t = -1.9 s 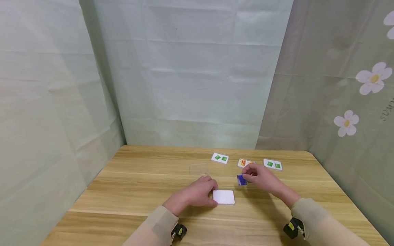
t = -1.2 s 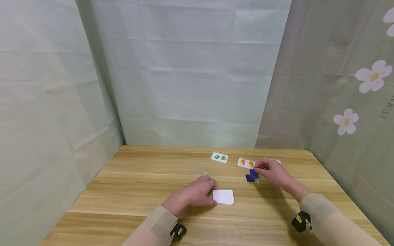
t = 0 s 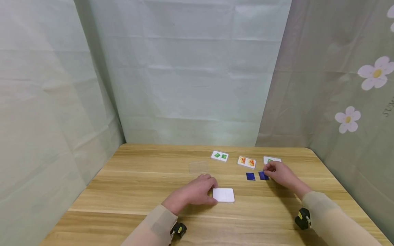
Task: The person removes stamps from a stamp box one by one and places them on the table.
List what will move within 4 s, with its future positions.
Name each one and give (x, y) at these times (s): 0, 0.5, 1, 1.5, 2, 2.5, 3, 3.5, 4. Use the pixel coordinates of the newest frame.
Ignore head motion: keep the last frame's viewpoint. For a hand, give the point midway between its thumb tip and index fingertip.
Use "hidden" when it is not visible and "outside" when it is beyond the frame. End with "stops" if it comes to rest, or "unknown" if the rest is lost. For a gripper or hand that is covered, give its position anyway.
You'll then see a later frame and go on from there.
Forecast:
right hand: (258, 172) (258, 173) (258, 174) (258, 174) (258, 173) (258, 173) (253, 173) (239, 179) (229, 189)

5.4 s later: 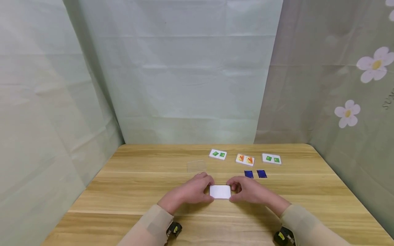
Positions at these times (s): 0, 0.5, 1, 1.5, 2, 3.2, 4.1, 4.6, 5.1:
clear plastic lid: (196, 166) (196, 166) (196, 166) (196, 166) (197, 165) (197, 164) (207, 172) (215, 180) (218, 185)
left hand: (207, 194) (202, 181) (192, 168) (190, 165) (188, 165) (187, 165) (198, 171) (205, 181) (208, 186)
right hand: (222, 195) (222, 194) (221, 193) (219, 192) (220, 193) (220, 193) (219, 192) (219, 187) (218, 187)

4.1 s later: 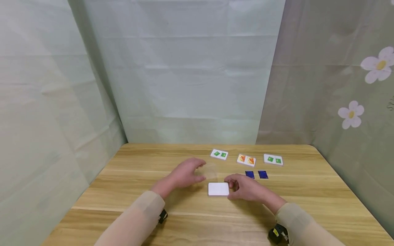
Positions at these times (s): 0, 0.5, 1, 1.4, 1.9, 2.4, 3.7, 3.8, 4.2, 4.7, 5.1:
clear plastic lid: (207, 172) (216, 180) (218, 185) (219, 187) (219, 188) (219, 188) (219, 189) (219, 189) (218, 189) stops
left hand: (199, 171) (206, 180) (209, 186) (209, 188) (209, 189) (209, 190) (208, 197) (208, 198) (208, 204) stops
right hand: (220, 191) (220, 187) (218, 187) (218, 191) (218, 191) (219, 192) (222, 197) (222, 199) (220, 206) stops

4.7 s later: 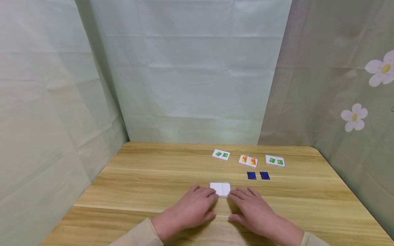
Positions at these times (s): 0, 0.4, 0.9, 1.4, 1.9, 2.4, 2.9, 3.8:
empty white stamp box base: (220, 190) (218, 188) (212, 182) (206, 176) (200, 170) (197, 165) (195, 160) (194, 159)
clear plastic lid: (220, 189) (218, 187) (212, 181) (206, 176) (200, 169) (197, 165) (195, 160) (194, 158)
left hand: (209, 208) (208, 206) (202, 198) (197, 190) (191, 183) (188, 176) (186, 171) (185, 166)
right hand: (221, 209) (220, 206) (213, 200) (206, 192) (200, 185) (196, 179) (192, 173) (191, 170)

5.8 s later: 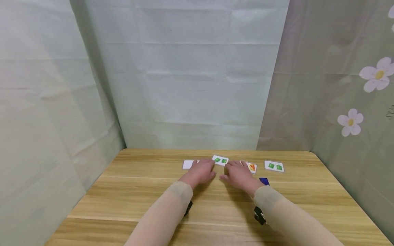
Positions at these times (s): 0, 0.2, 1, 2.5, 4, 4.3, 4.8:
white box with green stamps: (220, 161) (220, 161) (219, 164) (217, 177) (218, 193) stops
clear plastic lid: (220, 160) (220, 161) (219, 164) (217, 176) (218, 193) stops
left hand: (208, 168) (208, 168) (208, 173) (206, 191) (206, 213) (206, 214) (208, 197)
right hand: (217, 173) (217, 173) (217, 176) (217, 192) (221, 211) (221, 213) (222, 199)

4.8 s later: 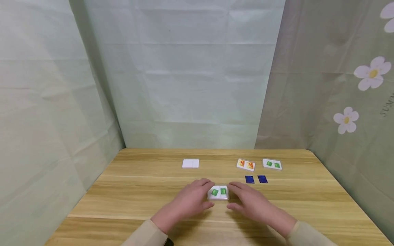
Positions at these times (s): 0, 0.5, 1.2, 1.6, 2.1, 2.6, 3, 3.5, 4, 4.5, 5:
clear plastic lid: (218, 192) (218, 192) (218, 191) (218, 192) (218, 192) (218, 192) (218, 191) (216, 188) (208, 185) (198, 181) (192, 179)
left hand: (207, 195) (209, 192) (208, 194) (208, 195) (208, 195) (209, 195) (209, 195) (207, 192) (199, 186) (188, 182) (182, 180)

